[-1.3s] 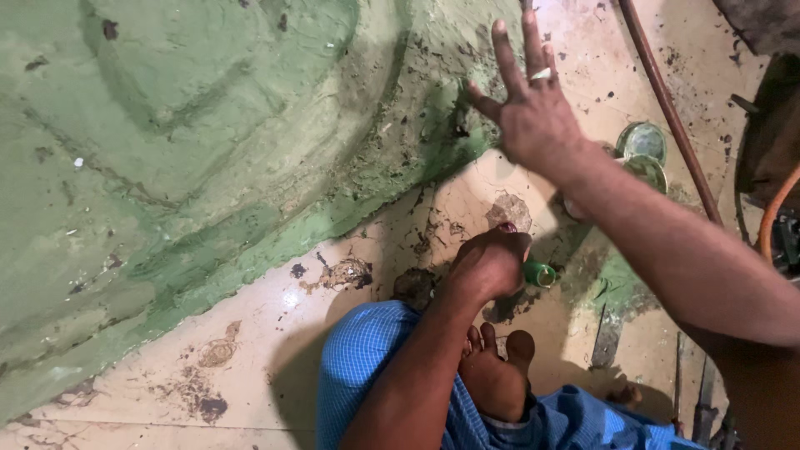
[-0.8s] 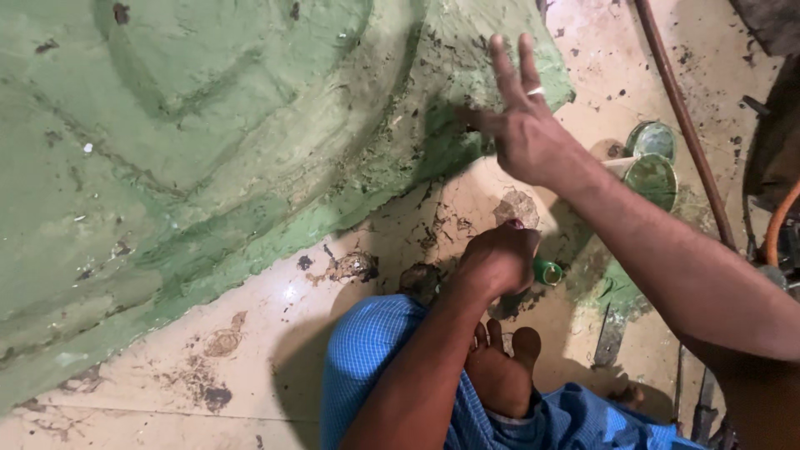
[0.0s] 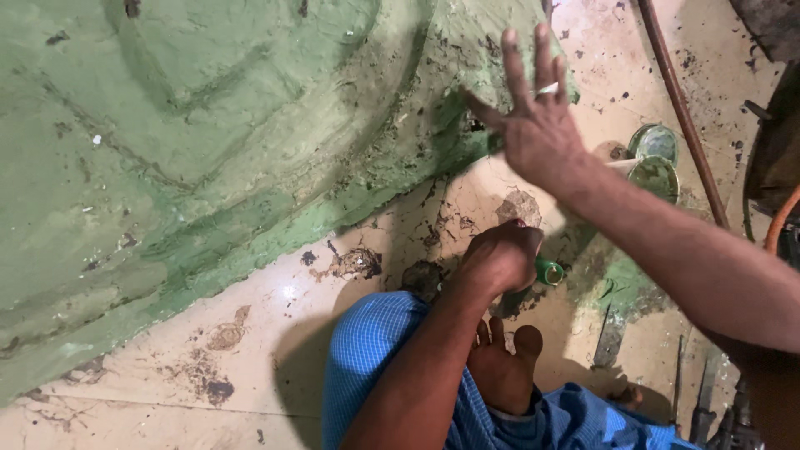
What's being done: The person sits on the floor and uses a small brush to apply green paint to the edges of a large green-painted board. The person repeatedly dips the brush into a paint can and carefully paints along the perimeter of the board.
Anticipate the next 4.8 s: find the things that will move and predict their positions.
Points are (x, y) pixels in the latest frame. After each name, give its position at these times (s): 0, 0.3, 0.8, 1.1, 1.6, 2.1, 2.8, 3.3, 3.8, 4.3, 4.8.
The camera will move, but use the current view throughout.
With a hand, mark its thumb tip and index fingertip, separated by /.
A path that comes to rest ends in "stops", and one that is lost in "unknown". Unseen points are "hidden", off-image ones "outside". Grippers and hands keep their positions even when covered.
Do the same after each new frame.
left hand: (517, 262)/(528, 252) (518, 261)/(526, 251) (518, 257)/(528, 252) (528, 259)/(534, 250) (517, 264)/(530, 248) (518, 262)/(531, 251) (523, 258)/(529, 247) (523, 257)/(528, 243) (526, 267)/(530, 250) (525, 260)/(536, 238) (524, 266)/(529, 251)
right hand: (511, 124)/(462, 91) (493, 141)/(427, 126) (486, 127)/(423, 104) (552, 55)/outside (523, 51)/(494, 23) (533, 68)/(521, 51) (563, 48)/(527, 19) (563, 61)/(534, 29) (546, 48)/(525, 22) (576, 27)/(541, 11) (544, 82)/(479, 61)

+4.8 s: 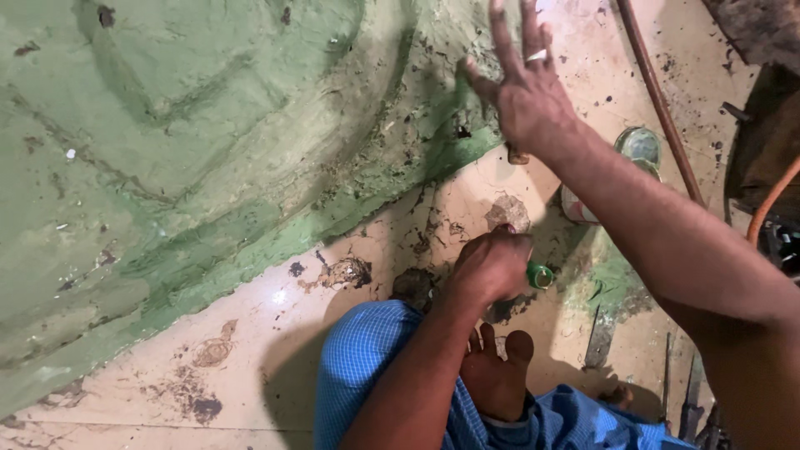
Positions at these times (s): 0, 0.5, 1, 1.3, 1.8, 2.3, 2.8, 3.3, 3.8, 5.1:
left hand: (513, 270)/(518, 254) (512, 267)/(521, 255) (514, 263)/(519, 250) (515, 265)/(523, 251) (519, 273)/(523, 259) (511, 270)/(519, 257) (505, 276)/(512, 262) (514, 273)/(519, 259) (510, 270)/(516, 260) (424, 194)/(416, 191)
right hand: (529, 87)/(465, 66) (494, 72)/(458, 37) (560, 60)/(513, 46) (514, 124)/(482, 76) (499, 104)/(440, 66) (494, 142)/(432, 97) (486, 159)/(417, 151) (526, 134)/(478, 88) (492, 164)/(443, 151) (501, 211)/(523, 177)

